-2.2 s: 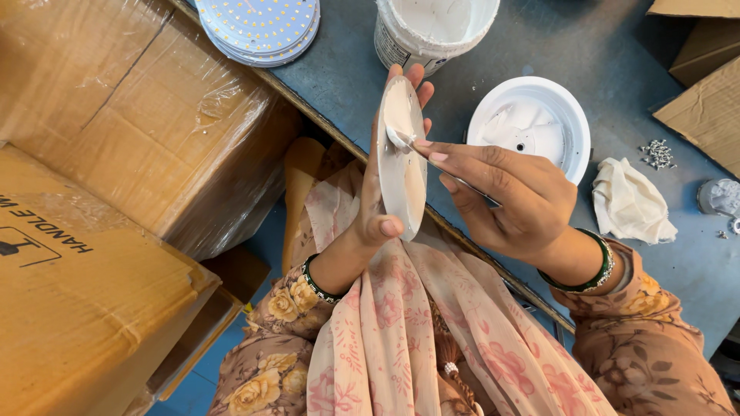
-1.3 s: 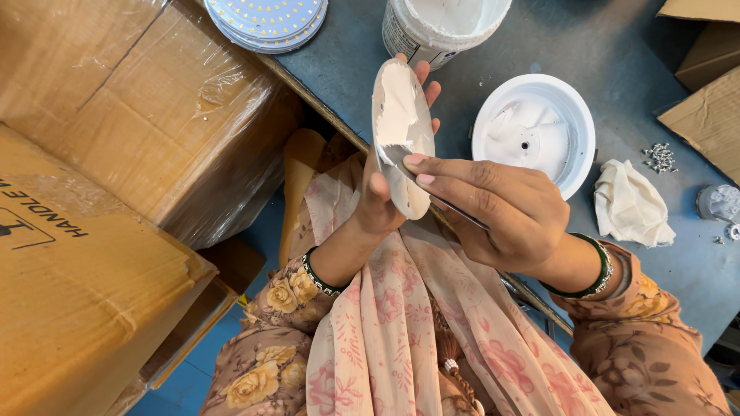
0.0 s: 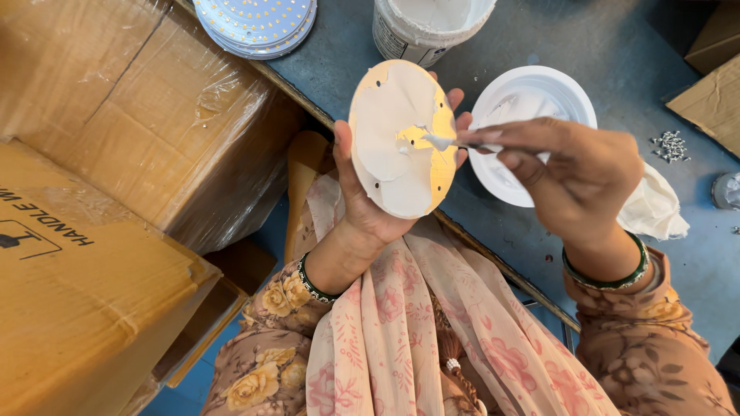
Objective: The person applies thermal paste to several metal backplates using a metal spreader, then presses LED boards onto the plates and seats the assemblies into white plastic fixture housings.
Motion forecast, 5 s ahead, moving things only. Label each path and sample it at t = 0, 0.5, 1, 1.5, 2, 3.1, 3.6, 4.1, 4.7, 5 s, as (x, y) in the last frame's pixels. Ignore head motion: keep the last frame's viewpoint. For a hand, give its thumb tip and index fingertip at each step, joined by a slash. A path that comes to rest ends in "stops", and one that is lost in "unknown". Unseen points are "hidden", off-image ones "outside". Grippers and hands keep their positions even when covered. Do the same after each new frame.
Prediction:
metal spreader: (460, 143) (449, 127) (436, 147) (439, 194) (448, 128) (427, 188) (465, 115) (513, 125) (448, 141) (446, 150)
round metal-backed LED board: (402, 139) (397, 143) (388, 138) (381, 126) (406, 143) (410, 141) (413, 145) (402, 140) (390, 136) (385, 138)
left hand: (329, 122)/(425, 81) (326, 136)/(399, 72) (322, 132)/(379, 76) (322, 129)/(368, 61) (354, 166)/(405, 64) (366, 166)/(410, 63) (352, 162)/(428, 63) (328, 149)/(414, 63) (310, 115)/(405, 72) (307, 123)/(391, 74)
right hand: (501, 145)/(497, 131) (468, 138)/(463, 121) (456, 160)/(446, 146) (482, 188)/(458, 174) (476, 136)/(468, 125) (470, 198)/(455, 190) (496, 123)/(487, 109) (555, 136)/(548, 128) (479, 150)/(465, 145) (467, 158)/(460, 150)

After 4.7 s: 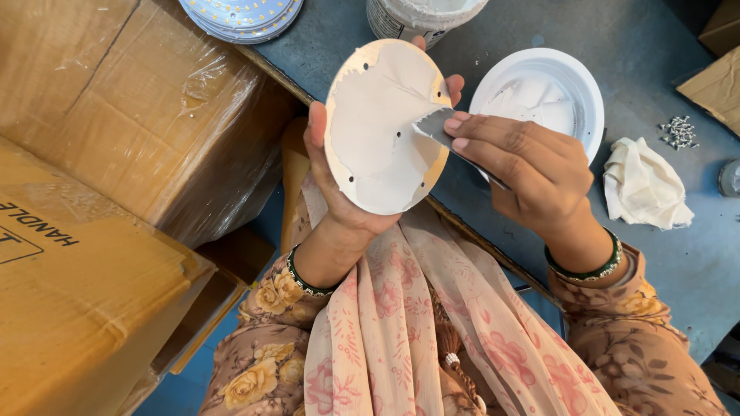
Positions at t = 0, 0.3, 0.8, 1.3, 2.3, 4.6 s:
metal spreader: (449, 133) (446, 141) (445, 170) (429, 137) (675, 196) (557, 154)
round metal-backed LED board: (388, 127) (384, 129) (376, 112) (388, 119) (498, 137) hidden
white plastic fixture housing: (536, 116) (536, 116) (536, 116) (536, 116) (511, 134) hidden
left hand: (305, 106)/(404, 59) (303, 114)/(389, 61) (303, 103)/(371, 52) (314, 120)/(389, 49) (489, 170)/(493, 74) outside
right hand: (481, 141)/(466, 137) (468, 149)/(461, 141) (473, 167)/(467, 160) (465, 152)/(447, 138) (692, 207)/(678, 203) (581, 160)/(580, 153)

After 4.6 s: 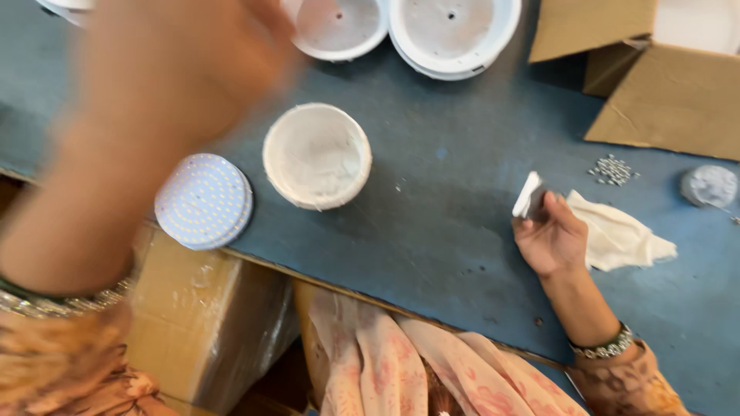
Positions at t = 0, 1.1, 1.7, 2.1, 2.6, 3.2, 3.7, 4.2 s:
metal spreader: (533, 200) (662, 193) (528, 214) (523, 217) (482, 197) (509, 209) (476, 202) (474, 222)
white plastic fixture housing: (453, 17) (487, 92) (466, 244) (473, 243) (487, 235) (479, 239) (470, 242) (473, 240)
left hand: (358, 90)/(329, 32) (481, 159)/(491, 142) (441, 272)/(428, 229) (432, 223)/(434, 193) (446, 222)/(438, 189) (434, 228)/(430, 196) (425, 231)/(427, 199) (426, 230)/(426, 197)
right hand: (559, 197)/(552, 193) (677, 194)/(670, 191) (537, 212)/(527, 203) (515, 220)/(513, 208) (490, 205)/(485, 200) (512, 215)/(508, 204) (488, 212)/(479, 200) (482, 242)/(472, 228)

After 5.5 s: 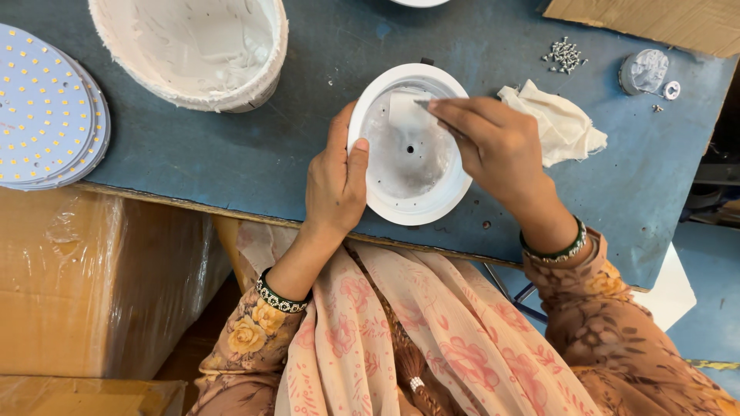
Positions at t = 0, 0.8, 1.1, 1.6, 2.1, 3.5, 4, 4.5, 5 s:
metal spreader: (430, 105) (444, 137) (436, 135) (440, 125) (440, 140) (410, 116) (388, 160) (429, 187) (393, 131)
right hand: (443, 126)/(429, 110) (462, 156)/(448, 141) (441, 154)/(432, 141) (459, 142)/(445, 132) (454, 153)/(443, 141) (429, 126)/(414, 117) (405, 176)/(384, 167) (455, 185)/(430, 183) (416, 145)/(399, 136)

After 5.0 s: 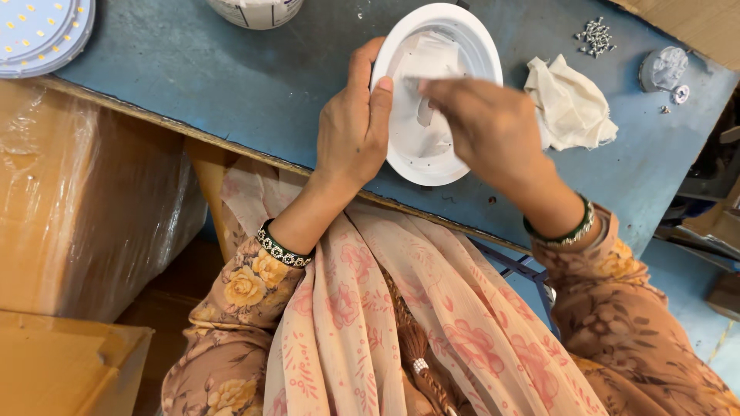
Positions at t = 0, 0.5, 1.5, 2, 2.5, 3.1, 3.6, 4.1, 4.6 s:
metal spreader: (419, 87) (469, 101) (455, 143) (557, 101) (539, 74) (528, 76) (409, 181) (392, 196) (459, 191)
white plastic fixture housing: (435, 95) (427, 79) (443, 106) stops
round metal-backed LED board: (25, 16) (25, 16) (25, 16) (25, 16) outside outside (319, 129) (330, 144) (342, 136)
left hand: (382, 79)/(380, 38) (369, 79)/(365, 42) (383, 89)/(369, 53) (350, 105)/(334, 75) unknown
right hand: (440, 107)/(425, 92) (495, 122)/(483, 106) (476, 163)/(455, 144) (557, 97)/(569, 79) (542, 76)/(538, 61) (535, 78)/(531, 68) (426, 194)/(428, 185) (410, 213)/(398, 210) (475, 200)/(468, 209)

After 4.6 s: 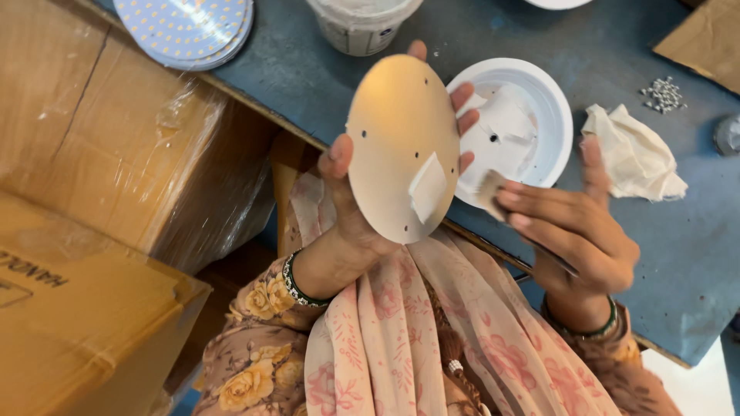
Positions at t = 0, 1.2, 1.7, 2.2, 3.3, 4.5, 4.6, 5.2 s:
metal spreader: (503, 202) (447, 192) (443, 208) (462, 236) (462, 113) (495, 174) (471, 169) (440, 206)
round metal-backed LED board: (404, 149) (417, 165) (409, 162) (403, 154) (431, 161) (415, 153) (414, 153) (404, 148)
left hand: (331, 139)/(408, 61) (354, 155)/(433, 78) (348, 150)/(415, 80) (337, 139)/(403, 72) (369, 131)/(443, 81) (349, 124)/(420, 71) (346, 125)/(422, 70) (335, 126)/(396, 69)
right hand: (517, 213)/(510, 220) (451, 220)/(464, 207) (450, 230)/(457, 219) (468, 251)/(477, 241) (489, 122)/(476, 106) (507, 191)/(502, 187) (500, 186)/(499, 180) (466, 213)/(453, 202)

